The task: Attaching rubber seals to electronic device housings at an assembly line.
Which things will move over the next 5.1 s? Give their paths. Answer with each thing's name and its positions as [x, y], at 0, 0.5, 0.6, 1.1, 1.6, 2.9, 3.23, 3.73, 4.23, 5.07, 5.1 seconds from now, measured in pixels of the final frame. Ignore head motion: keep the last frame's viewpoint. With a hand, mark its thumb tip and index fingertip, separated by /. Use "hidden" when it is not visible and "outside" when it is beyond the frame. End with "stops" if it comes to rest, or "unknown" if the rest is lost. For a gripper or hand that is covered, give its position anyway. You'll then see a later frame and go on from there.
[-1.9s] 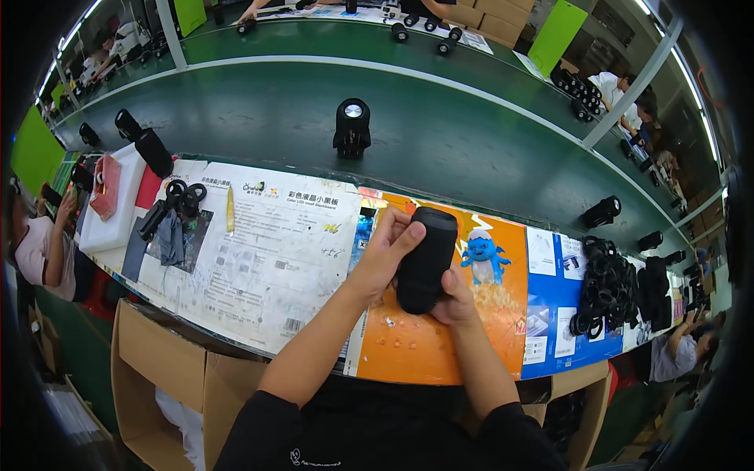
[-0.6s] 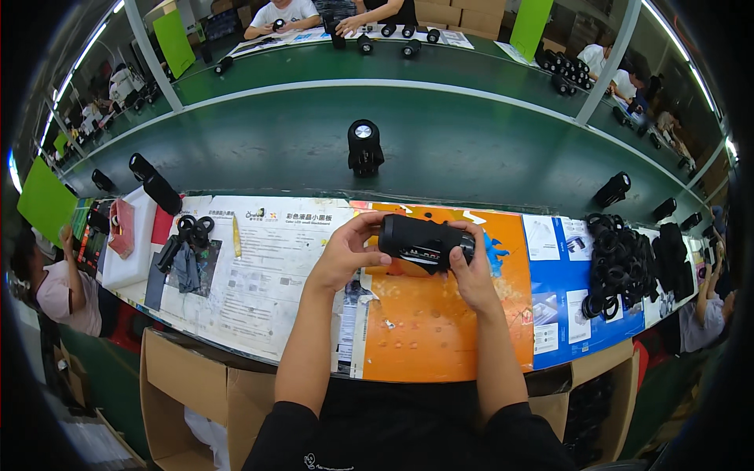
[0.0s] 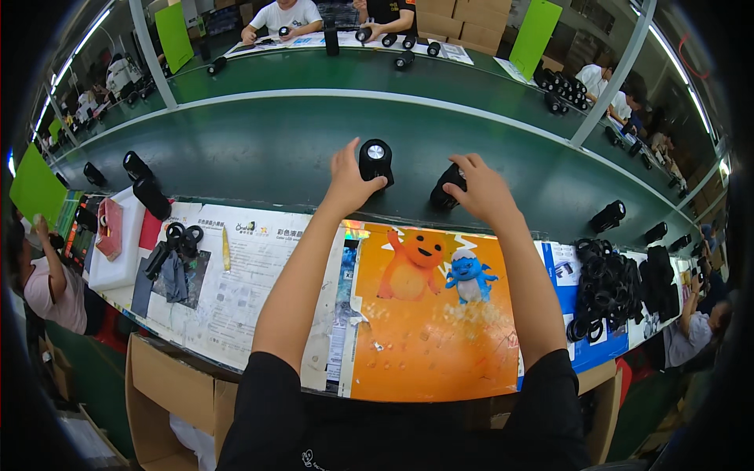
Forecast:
black cylindrical speaker: [449, 187] [534, 205] stops
black cylindrical speaker: [376, 164] [400, 205] [409, 224] [370, 255] [376, 259] [393, 264] [396, 266] [404, 267] [404, 268] [404, 291] [402, 291]
black rubber seal ring: hidden hidden hidden hidden hidden hidden hidden hidden [599, 293] [427, 257] [427, 257]
left hand: [382, 179]/[357, 143] [387, 189]/[371, 184] [393, 208]/[377, 200] [362, 224]/[364, 213] [348, 241]/[380, 222] [375, 256]/[393, 229] [372, 244]/[377, 230] [386, 247]/[380, 227] [390, 246]/[383, 226] [430, 295]/[424, 251] [431, 295]/[424, 252]
right hand: [450, 186]/[455, 159] [410, 246]/[439, 192] [404, 261]/[433, 216] [377, 292]/[403, 250] [374, 304]/[399, 262] [379, 304]/[403, 261] [411, 280]/[418, 260] [602, 302]/[604, 296] [595, 287]/[600, 285] [445, 260]/[440, 258] [444, 260]/[439, 258]

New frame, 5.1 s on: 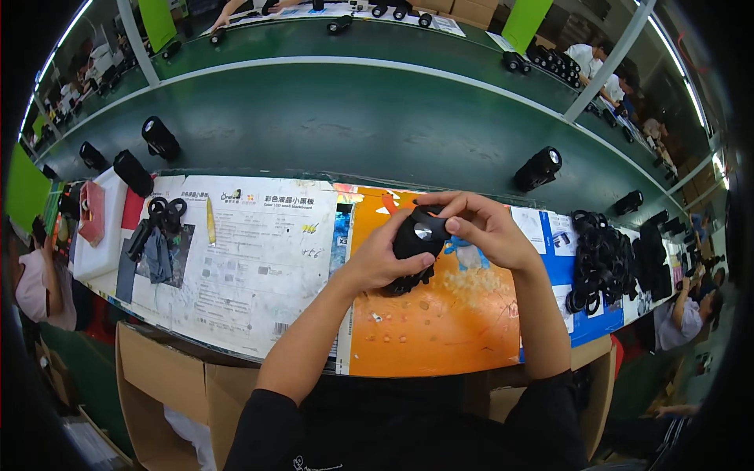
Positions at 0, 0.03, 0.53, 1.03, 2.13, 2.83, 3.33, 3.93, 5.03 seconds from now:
black cylindrical speaker: [415, 250] [415, 249] [418, 251] [419, 251] [413, 272] [386, 228] [376, 226] [411, 235] [506, 150]
black cylindrical speaker: [160, 138] [160, 138] [160, 138] [160, 138] [160, 138] [160, 138] [160, 138] [160, 138] [244, 128]
black rubber seal ring: [430, 219] [428, 219] [422, 226] [422, 224] hidden [389, 187] [387, 177] [402, 197] [486, 107]
left hand: [433, 260]/[423, 215] [433, 261]/[423, 215] [438, 264]/[429, 219] [439, 265]/[430, 222] [439, 268]/[437, 246] [359, 190]/[393, 194] [359, 197]/[381, 181] [432, 232]/[405, 198] [251, 126]/[222, 117]
right hand: [450, 221]/[443, 220] [449, 221]/[442, 220] [445, 242]/[442, 235] [443, 246]/[440, 236] [382, 217]/[380, 232] [429, 210]/[419, 201] [432, 223]/[397, 225] [422, 233]/[388, 244] [446, 157]/[454, 126]

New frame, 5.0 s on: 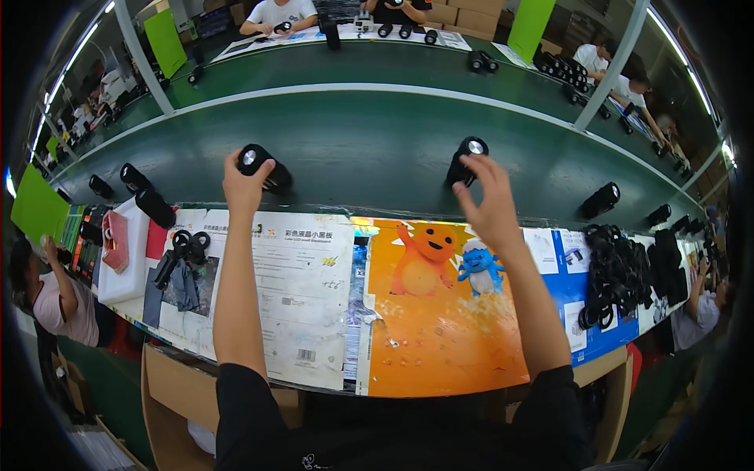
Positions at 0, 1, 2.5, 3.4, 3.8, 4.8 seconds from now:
black cylindrical speaker: [264, 168] [414, 265] [402, 269] [429, 273] [453, 279] [435, 278]
black rubber seal ring: hidden hidden hidden hidden [603, 252] [489, 271]
left hand: [270, 160]/[242, 151] [395, 241]/[401, 236] [383, 270]/[400, 233] [374, 258]/[389, 234] [400, 268]/[405, 241] [400, 257]/[405, 232]
right hand: [459, 189]/[465, 158] [408, 283]/[399, 270] [392, 307]/[404, 265] [431, 283]/[441, 263] [606, 249]/[608, 241] [508, 271]/[499, 265]

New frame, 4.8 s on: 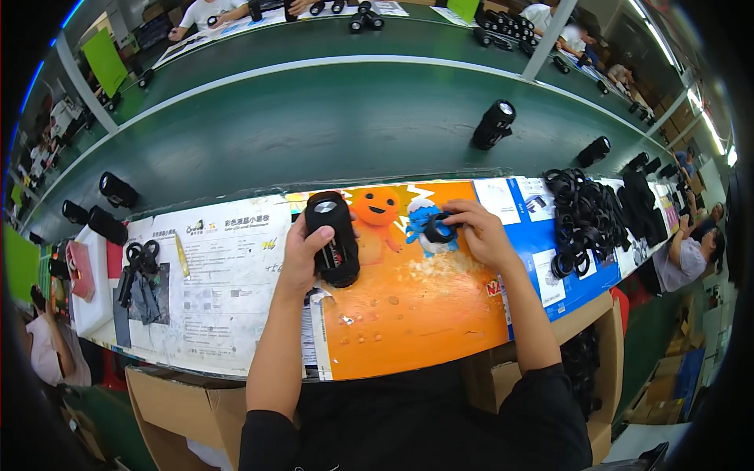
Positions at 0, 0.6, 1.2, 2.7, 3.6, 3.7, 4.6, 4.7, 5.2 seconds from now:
black cylindrical speaker: [332, 238] [363, 243] [370, 239] [376, 243] [345, 233] [334, 226] [375, 136] [374, 123] [431, 120]
black cylindrical speaker: [118, 190] [118, 190] [118, 190] [118, 190] [118, 190] [118, 190] [118, 190] [118, 190] [151, 179]
black rubber seal ring: [439, 228] [329, 208] [307, 226] [288, 233] [291, 208] [274, 203] [368, 129] [351, 111] [345, 97]
left hand: [330, 227]/[336, 201] [371, 248]/[353, 210] [374, 244]/[356, 204] [378, 244]/[362, 209] [293, 209]/[336, 199] [275, 206]/[326, 197] [327, 204]/[330, 194] [324, 205]/[326, 197] [168, 166]/[137, 167]
right hand: [460, 226]/[448, 220] [378, 203]/[368, 195] [373, 232]/[354, 214] [339, 218]/[327, 212] [363, 198]/[349, 194] [362, 217]/[351, 205] [366, 133]/[377, 104] [355, 121]/[361, 90] [359, 147]/[354, 115]

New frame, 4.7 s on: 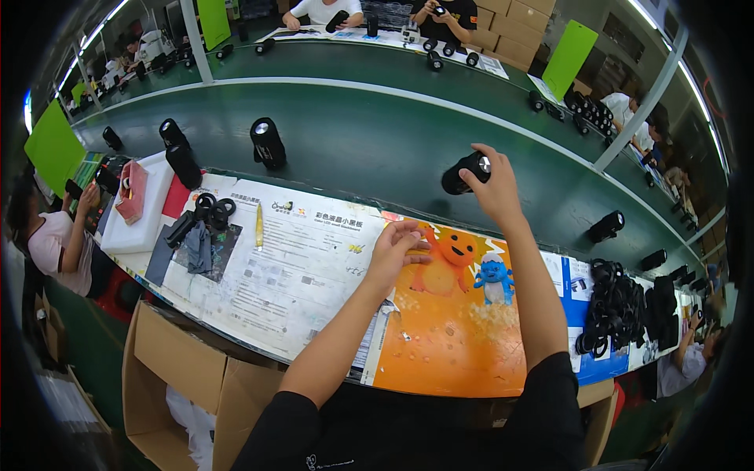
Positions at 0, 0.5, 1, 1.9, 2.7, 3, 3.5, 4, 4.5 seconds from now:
black cylindrical speaker: [467, 173] [522, 189] stops
black cylindrical speaker: [267, 144] [265, 143] [421, 214] [428, 252] [430, 254] [448, 251] [468, 265] [493, 274] [474, 266]
black rubber seal ring: [482, 165] [496, 157] [496, 157] hidden hidden hidden hidden hidden hidden
black rubber seal ring: hidden hidden hidden hidden hidden hidden hidden [591, 330] [532, 296]
left hand: [417, 232]/[417, 225] [271, 138]/[240, 124] [403, 197]/[376, 188] [381, 250]/[397, 212] [404, 265]/[414, 228] [407, 264]/[414, 230] [391, 253]/[394, 223] [417, 260]/[406, 224] [408, 247]/[404, 213]
right hand: [466, 170]/[477, 144] [467, 194]/[473, 166] [414, 272]/[430, 226] [398, 301]/[419, 255] [401, 304]/[420, 259] unknown

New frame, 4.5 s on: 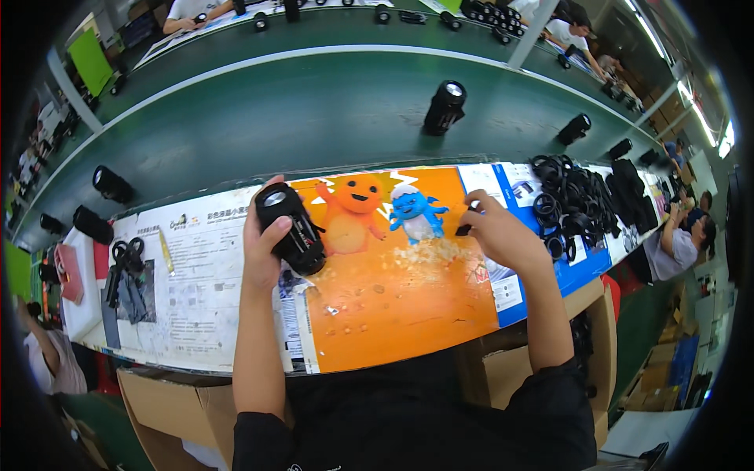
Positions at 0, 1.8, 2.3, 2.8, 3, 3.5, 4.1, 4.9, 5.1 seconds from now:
black cylindrical speaker: [290, 230] [337, 242] [337, 241] [331, 259] [330, 256] [320, 243] [288, 225] stops
black rubber seal ring: [469, 219] [328, 214] [324, 220] [320, 216] [318, 215] [315, 212] [261, 201] stops
left hand: [287, 218]/[281, 180] [358, 247]/[338, 198] [362, 249]/[349, 202] [364, 256]/[356, 225] [363, 254]/[353, 221] [327, 225]/[327, 201] [241, 202]/[280, 187] [231, 204]/[278, 184] [229, 207]/[276, 181]
right hand: [474, 232]/[466, 225] [357, 234]/[316, 221] [347, 232]/[315, 222] [268, 220]/[292, 236] [270, 214]/[290, 229] [442, 148]/[362, 138] [423, 189]/[347, 191] [390, 202]/[342, 206] [350, 230]/[326, 223]

